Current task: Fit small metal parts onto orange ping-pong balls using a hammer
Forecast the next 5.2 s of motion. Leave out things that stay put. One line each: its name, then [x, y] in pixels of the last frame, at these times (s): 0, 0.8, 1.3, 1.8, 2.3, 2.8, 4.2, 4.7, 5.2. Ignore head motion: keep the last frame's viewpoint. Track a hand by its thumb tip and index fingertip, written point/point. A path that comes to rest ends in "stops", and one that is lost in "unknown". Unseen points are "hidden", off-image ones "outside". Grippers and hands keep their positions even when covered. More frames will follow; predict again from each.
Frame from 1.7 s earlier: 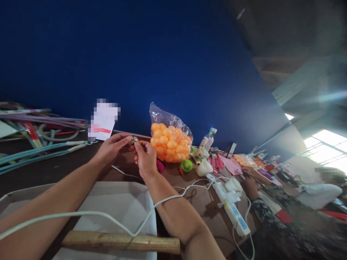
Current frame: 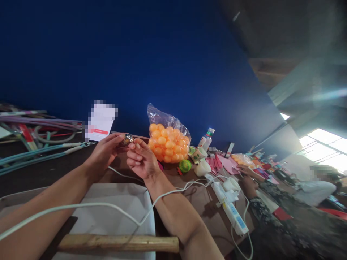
right hand: [136, 146]/[136, 142] [126, 146]/[128, 146] [126, 147]/[126, 146] [130, 144]/[132, 144] [130, 144]/[132, 145] [129, 145]/[130, 146] stops

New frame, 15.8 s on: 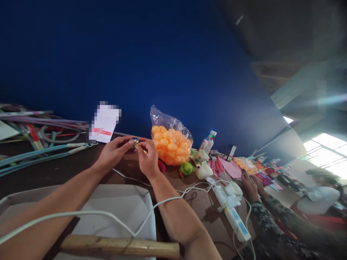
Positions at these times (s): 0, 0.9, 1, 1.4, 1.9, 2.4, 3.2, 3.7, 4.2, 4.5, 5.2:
right hand: [137, 146]/[136, 147] [138, 145]/[137, 146] [137, 145]/[137, 146] [137, 145]/[136, 146] [138, 145]/[137, 146] [139, 145]/[138, 146] [139, 144]/[138, 146] [139, 144]/[140, 144] [143, 141]/[142, 140] [142, 141]/[141, 139] [137, 142]/[140, 141]

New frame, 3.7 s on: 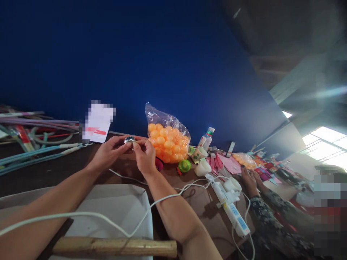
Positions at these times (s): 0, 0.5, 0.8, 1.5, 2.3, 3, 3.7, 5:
left hand: [132, 143]/[131, 138] [128, 138]/[133, 137] [127, 138]/[132, 137] [128, 140]/[133, 139] [123, 140]/[130, 138] [126, 141]/[133, 137] stops

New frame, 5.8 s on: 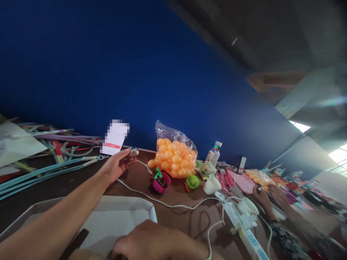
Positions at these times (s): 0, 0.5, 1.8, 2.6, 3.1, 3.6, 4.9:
hammer with wooden handle: [100, 257] [151, 189] [155, 187] [155, 188] [122, 243] hidden outside
right hand: outside [143, 194]/[143, 191] [151, 179]/[143, 176] [153, 177]/[144, 175] outside/[118, 251] unknown

